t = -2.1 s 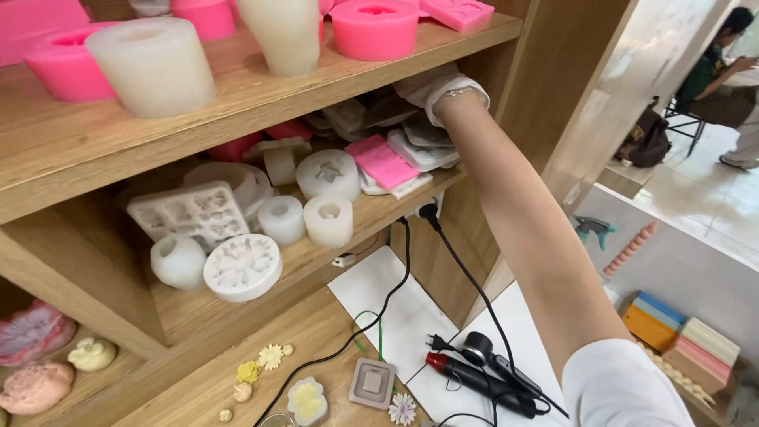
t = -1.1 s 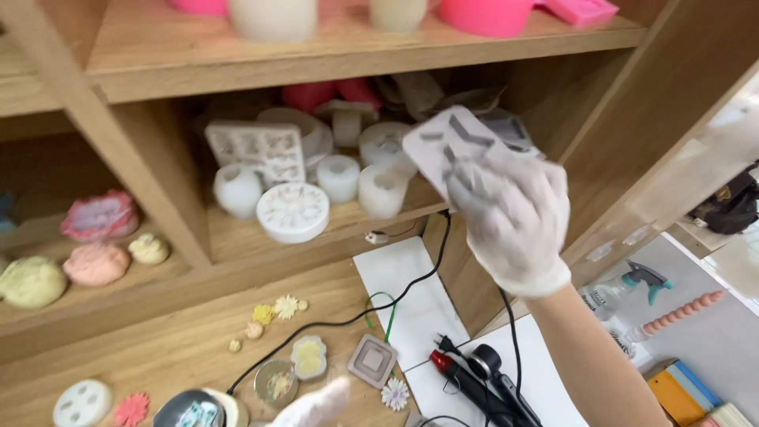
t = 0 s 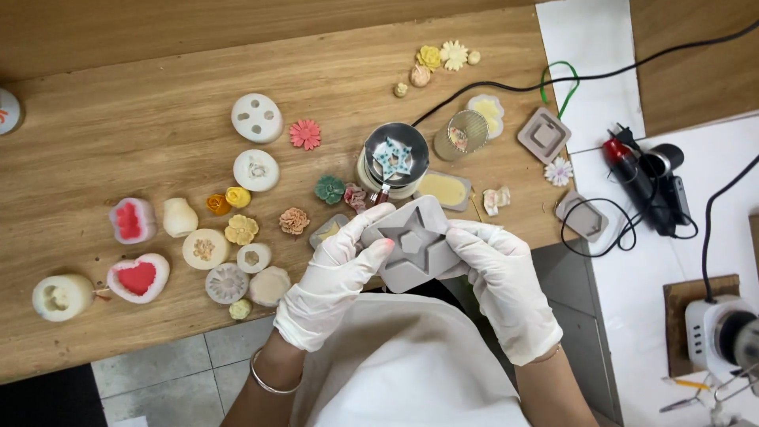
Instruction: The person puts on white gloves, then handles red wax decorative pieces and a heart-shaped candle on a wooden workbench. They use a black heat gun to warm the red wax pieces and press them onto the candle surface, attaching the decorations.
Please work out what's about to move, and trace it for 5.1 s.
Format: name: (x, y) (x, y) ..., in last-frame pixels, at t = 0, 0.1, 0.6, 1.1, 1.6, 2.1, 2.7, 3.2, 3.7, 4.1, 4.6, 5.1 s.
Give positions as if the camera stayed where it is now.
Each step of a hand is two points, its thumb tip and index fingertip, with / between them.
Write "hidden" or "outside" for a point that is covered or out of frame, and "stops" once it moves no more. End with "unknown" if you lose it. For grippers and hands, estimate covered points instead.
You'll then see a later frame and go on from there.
grey square silicone mold with empty star cavity: (412, 243) (409, 254) (535, 195) (504, 177) stops
left hand: (390, 245)/(395, 210) (390, 254)/(394, 217) (357, 260)/(344, 226) (355, 249)/(331, 226) (356, 229)/(366, 230) (378, 188)/(335, 143) (431, 193)/(386, 125) (332, 226)/(291, 186) (341, 278)/(335, 265) (380, 284)/(374, 258) (396, 276)/(387, 235) (363, 263)/(329, 229)
right hand: (458, 232)/(445, 225) (449, 242)/(438, 238) (560, 196)/(558, 198) (532, 188)/(541, 176) (452, 240)/(451, 235) (362, 315)/(369, 275) (376, 291)/(391, 274) (476, 212)/(487, 214) (444, 214)/(457, 184) (426, 213)/(425, 182) stops

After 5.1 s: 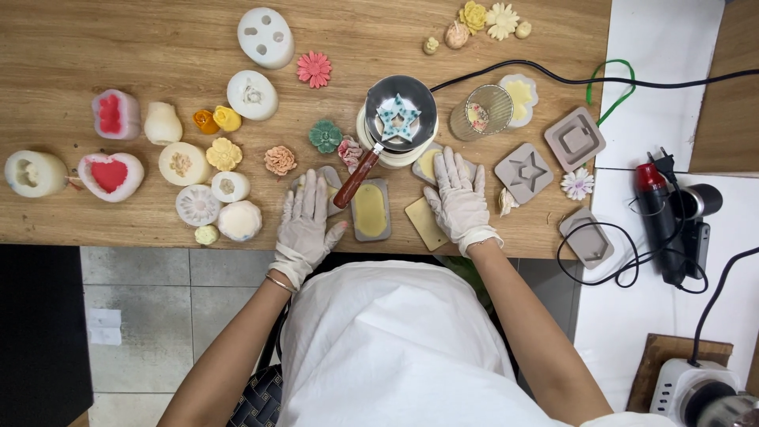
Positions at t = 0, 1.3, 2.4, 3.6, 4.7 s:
thin gold stirring spoon: (481, 203) (481, 203) (481, 203) (478, 208) (422, 133)
larger crumpled wax-stained tissue: hidden hidden (484, 228) (558, 213) (558, 213)
left hand: (347, 225)/(322, 180) (336, 216)/(307, 174) (301, 213)/(296, 196) (305, 218)/(300, 201) (297, 214)/(293, 199)
right hand: (427, 191)/(439, 156) (468, 193)/(491, 158) (498, 225)/(495, 226) (474, 227)/(486, 230) (427, 132)/(433, 123)

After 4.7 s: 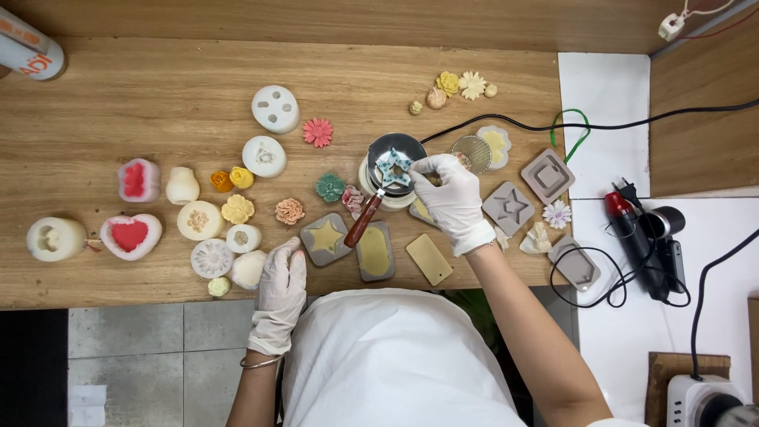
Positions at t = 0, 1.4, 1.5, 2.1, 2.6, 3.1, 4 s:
thin gold stirring spoon: (409, 174) (402, 163) (406, 162) (401, 173) (403, 178) (405, 163) (389, 181)
left hand: (300, 257)/(296, 244) (324, 231)/(329, 217) (345, 222)/(348, 211) (381, 224)/(385, 223) stops
right hand: (413, 173)/(418, 166) (411, 163)/(413, 156) (414, 162)/(417, 156) (400, 176)/(402, 168) (405, 171)/(405, 166) (415, 165)/(418, 156) (395, 174)/(398, 167)

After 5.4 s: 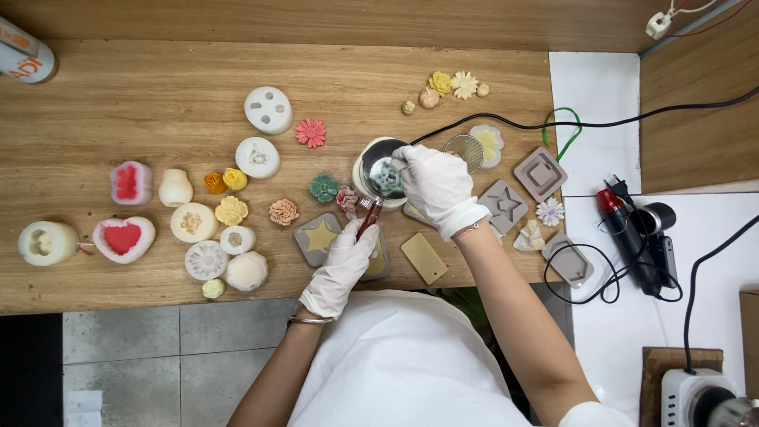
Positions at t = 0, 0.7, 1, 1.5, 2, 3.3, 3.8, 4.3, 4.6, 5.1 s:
thin gold stirring spoon: (394, 165) (381, 171) (381, 168) (383, 160) (402, 177) (385, 189) stops
translucent silicone figurine mold: (132, 184) (132, 184) (132, 184) (132, 184) (132, 184) (132, 184) (137, 163) (208, 218) (303, 250) (308, 246)
red wax figurine: (127, 183) (127, 183) (127, 183) (127, 183) (127, 183) (127, 183) (134, 163) (200, 225) (301, 253) (308, 257)
left hand: (375, 227)/(378, 227) (375, 227)/(376, 227) (376, 227)/(376, 229) (376, 226)/(376, 229) (373, 226)/(372, 223) (100, 233)/(53, 240) (158, 173)/(134, 169) (236, 227)/(179, 210) (329, 282)/(255, 240) (292, 235)/(292, 230)
right hand: (389, 164)/(392, 160) (389, 169)/(391, 162) (385, 170)/(387, 165) (392, 162)/(394, 155) (406, 164)/(407, 155) (431, 210)/(437, 204) (404, 233)/(407, 222) (294, 247)/(298, 216) (320, 230)/(314, 222) (310, 228)/(300, 220)

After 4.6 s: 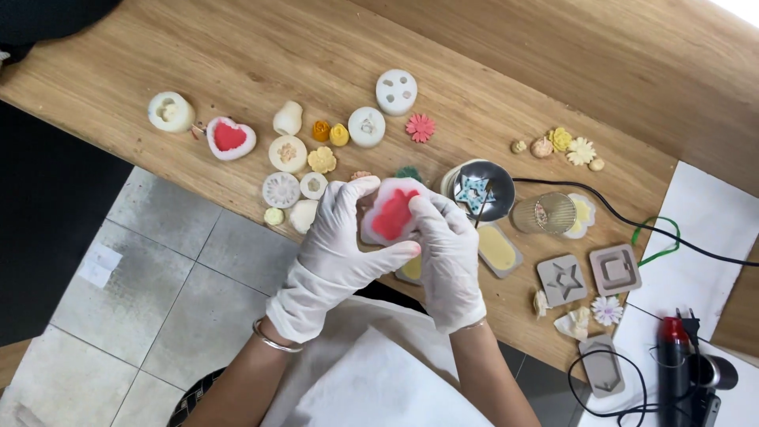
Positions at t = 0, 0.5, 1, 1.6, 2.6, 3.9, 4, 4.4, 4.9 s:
translucent silicone figurine mold: (395, 212) (396, 212) (318, 177) (299, 159) (313, 144) (319, 153) (321, 153) (322, 151) (352, 108)
red wax figurine: (395, 213) (394, 220) (313, 177) (294, 157) (308, 143) (316, 152) (318, 152) (318, 148) (336, 117)
left hand: (413, 247)/(371, 182) (392, 196)/(390, 192) (310, 154)/(322, 155) (283, 126)/(301, 132) (294, 109)/(296, 120) (287, 108)/(319, 115) (291, 109)/(321, 116) (295, 116)/(317, 116) (329, 78)/(358, 87)
right hand: (420, 202)/(413, 194) (414, 196)/(403, 187) (334, 157)/(328, 149) (321, 144)/(316, 137) (333, 125)/(319, 118) (341, 137)/(340, 133) (340, 137)/(341, 133) (333, 135)/(338, 131) (349, 106)/(364, 78)

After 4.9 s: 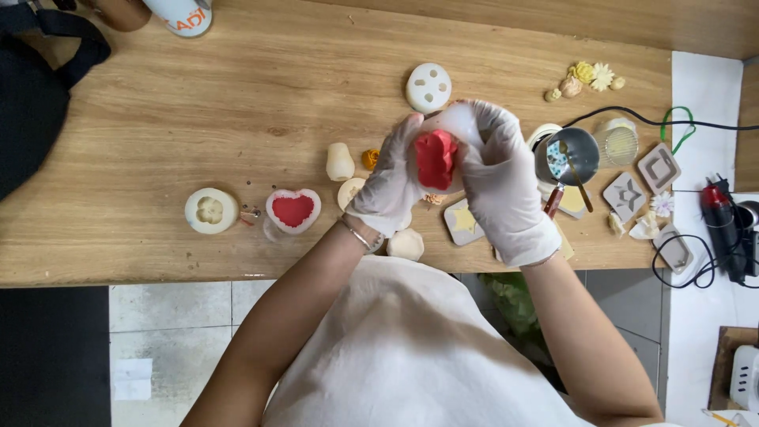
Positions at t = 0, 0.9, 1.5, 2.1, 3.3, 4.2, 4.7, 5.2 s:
translucent silicone figurine mold: (445, 142) (507, 104) (559, 95) (457, 158) (382, 109) (389, 117) stops
red wax figurine: (435, 159) (474, 134) (466, 152) (420, 177) (385, 160) (415, 202) (411, 192) (416, 187)
left hand: (411, 119)/(436, 115) (457, 93)/(500, 95) (435, 101)/(502, 109) (456, 228)/(456, 111) (413, 185)/(391, 99) (410, 230)/(409, 177) (421, 226)/(396, 163) (427, 235)/(402, 161)
right hand: (461, 146)/(467, 111) (489, 141)/(514, 76) (576, 83)/(595, 65) (464, 143)/(464, 145) (388, 106)/(398, 101) (467, 147)/(435, 164) (469, 185)/(443, 158) (445, 214)/(445, 146)

